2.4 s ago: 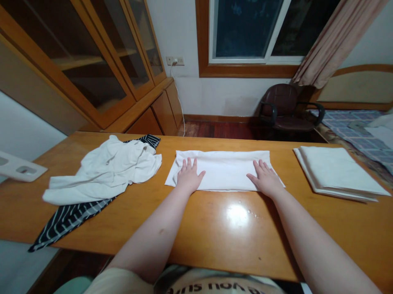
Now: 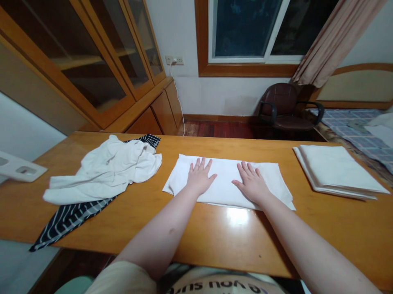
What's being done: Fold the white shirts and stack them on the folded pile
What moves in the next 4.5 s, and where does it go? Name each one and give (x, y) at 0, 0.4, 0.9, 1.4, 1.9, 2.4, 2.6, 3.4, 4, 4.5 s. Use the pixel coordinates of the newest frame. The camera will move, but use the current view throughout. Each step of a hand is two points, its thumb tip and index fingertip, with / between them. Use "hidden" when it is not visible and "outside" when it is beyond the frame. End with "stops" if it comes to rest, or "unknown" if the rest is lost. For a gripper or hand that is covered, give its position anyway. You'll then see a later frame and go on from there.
left hand: (216, 174)/(210, 160) (205, 167)/(194, 157) (217, 175)/(211, 158) (212, 168)/(204, 156) (196, 163)/(191, 152) (197, 171)/(200, 162) (196, 179)/(198, 168) (189, 204)/(185, 187) (194, 214)/(188, 197) (191, 190)/(188, 177)
right hand: (234, 180)/(239, 164) (246, 171)/(257, 162) (243, 170)/(255, 157) (236, 174)/(242, 161) (249, 170)/(259, 160) (260, 158)/(260, 154) (268, 160)/(266, 155) (251, 180)/(252, 168) (222, 180)/(227, 165) (222, 187)/(220, 171)

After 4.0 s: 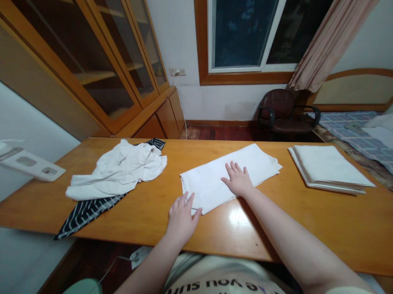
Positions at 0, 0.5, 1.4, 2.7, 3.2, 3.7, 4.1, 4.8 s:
folded white shirt: (228, 176) (225, 182) (225, 184) (225, 184) (227, 172) (224, 166) stops
left hand: (197, 208)/(191, 194) (193, 187)/(191, 175) (217, 194)/(214, 180) (208, 210)/(221, 202) (217, 184)/(220, 186) (213, 170)/(214, 176) (210, 169)/(209, 174) (216, 178)/(220, 171)
right hand: (222, 178)/(226, 165) (222, 184)/(220, 171) (227, 181)/(225, 169) (229, 178)/(227, 169) (234, 173)/(229, 172) (238, 169)/(238, 175) (242, 167)/(246, 174) (243, 169)/(246, 173)

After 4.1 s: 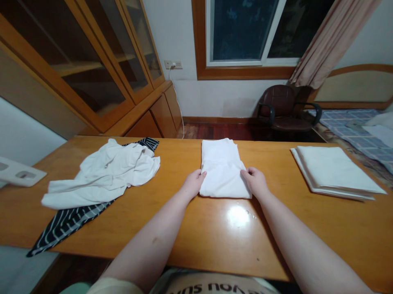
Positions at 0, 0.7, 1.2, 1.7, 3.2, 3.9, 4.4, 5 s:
left hand: (206, 172)/(206, 178) (214, 183)/(217, 175) (218, 189)/(217, 172) (217, 185)/(216, 171) (227, 199)/(224, 178) (202, 186)/(202, 180) (202, 193)/(202, 187) (200, 183)/(199, 184)
right hand: (242, 170)/(246, 178) (243, 172)/(245, 176) (243, 172)/(244, 173) (227, 181)/(227, 168) (231, 178)/(231, 166) stops

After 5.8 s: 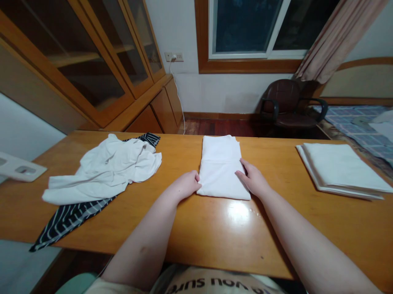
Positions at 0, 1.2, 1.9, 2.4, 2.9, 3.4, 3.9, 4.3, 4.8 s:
left hand: (198, 187)/(198, 184) (198, 183)/(205, 165) (204, 174)/(210, 169) (203, 165)/(205, 166) (212, 174)/(208, 166) (208, 171)/(204, 160) (208, 171)/(206, 160) (204, 166)/(202, 157) (216, 178)/(217, 163)
right hand: (237, 172)/(240, 160) (241, 170)/(236, 165) (247, 168)/(240, 165) (240, 170)/(238, 169) (245, 164)/(245, 167) (247, 165)/(249, 165) (250, 167)/(250, 165) (252, 166)/(251, 163) (231, 176)/(232, 163)

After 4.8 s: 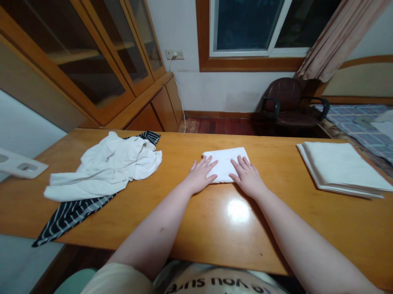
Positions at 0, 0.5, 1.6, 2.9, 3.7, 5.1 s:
folded white shirt: (225, 165) (224, 166) (219, 180) (225, 189) stops
left hand: (216, 176)/(217, 161) (212, 174)/(213, 160) (222, 187)/(218, 163) (227, 189)/(213, 166) (239, 228)/(252, 209) (216, 174)/(216, 163)
right hand: (230, 174)/(232, 161) (237, 169)/(239, 164) (231, 180)/(230, 182) (226, 178)/(229, 164) (233, 169)/(228, 164) (220, 203)/(219, 174)

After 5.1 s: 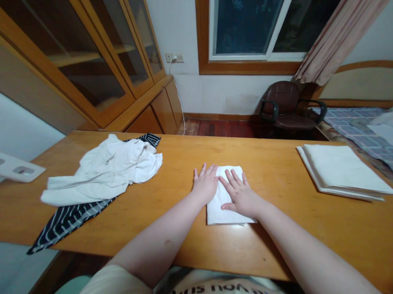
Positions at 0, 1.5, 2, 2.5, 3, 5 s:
folded white shirt: (228, 194) (227, 194) (227, 196) (230, 202) (228, 189) (342, 163)
left hand: (217, 177)/(217, 166) (215, 169)/(212, 165) (213, 169)/(210, 166) (219, 172)/(219, 167) (222, 181)/(223, 171) (208, 163)/(212, 164)
right hand: (222, 206)/(220, 177) (234, 176)/(235, 167) (237, 176)/(233, 168) (237, 174)/(231, 173) (242, 170)/(231, 171) (345, 150)/(358, 164)

